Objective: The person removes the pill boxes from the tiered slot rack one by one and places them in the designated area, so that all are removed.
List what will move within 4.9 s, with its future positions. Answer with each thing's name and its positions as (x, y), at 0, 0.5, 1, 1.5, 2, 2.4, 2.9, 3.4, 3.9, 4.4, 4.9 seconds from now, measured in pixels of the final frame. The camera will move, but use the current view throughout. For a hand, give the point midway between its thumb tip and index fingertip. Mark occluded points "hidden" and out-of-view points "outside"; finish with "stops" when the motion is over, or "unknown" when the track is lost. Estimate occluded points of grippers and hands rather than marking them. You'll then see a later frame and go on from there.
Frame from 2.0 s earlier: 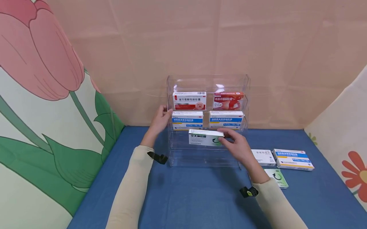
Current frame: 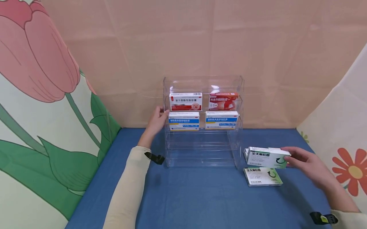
white and green pill box: (268, 158) hidden (302, 169) (306, 179) stops
right hand: (280, 153) (297, 163) (310, 166) (314, 172) (311, 170) (312, 164) (289, 149) (273, 137) (267, 127) (258, 120) (251, 113)

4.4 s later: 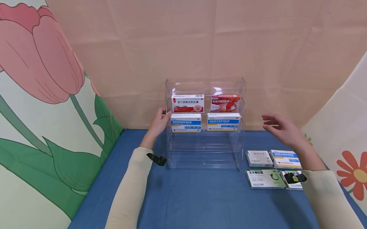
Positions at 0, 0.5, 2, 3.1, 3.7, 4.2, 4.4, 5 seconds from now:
blue, white and yellow pill box: (224, 122) (224, 122) (224, 122) (222, 123) (222, 116) (221, 120) (218, 127) (211, 144)
right hand: (260, 122) (253, 115) (228, 113) (221, 120) (222, 113) (221, 116) (217, 122) (209, 135)

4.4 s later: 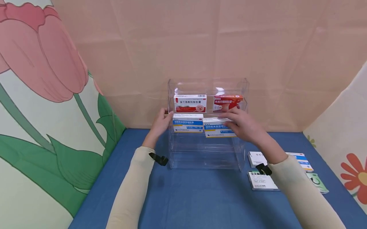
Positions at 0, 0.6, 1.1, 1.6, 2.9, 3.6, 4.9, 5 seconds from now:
blue, white and yellow pill box: (220, 127) (213, 145) (205, 159) (199, 168) (186, 181) stops
right hand: (219, 122) (211, 135) (203, 149) (199, 158) (185, 170) (187, 171) (198, 133) (198, 129)

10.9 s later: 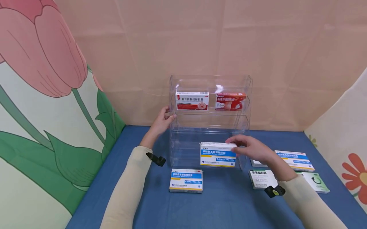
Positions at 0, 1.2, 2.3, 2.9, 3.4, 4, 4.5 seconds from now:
blue, white and yellow pill box: (218, 155) (227, 180) (226, 184) stops
right hand: (226, 147) (233, 168) (231, 172) (232, 174) (233, 174) (235, 164) (235, 153)

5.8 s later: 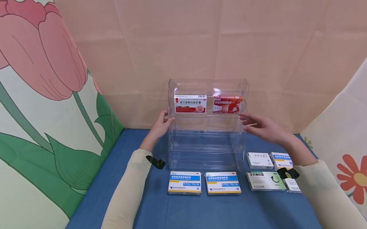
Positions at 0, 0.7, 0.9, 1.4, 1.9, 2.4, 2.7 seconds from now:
right hand: (239, 122) (239, 112) (239, 108) (236, 102) (232, 99) (230, 98) (227, 99)

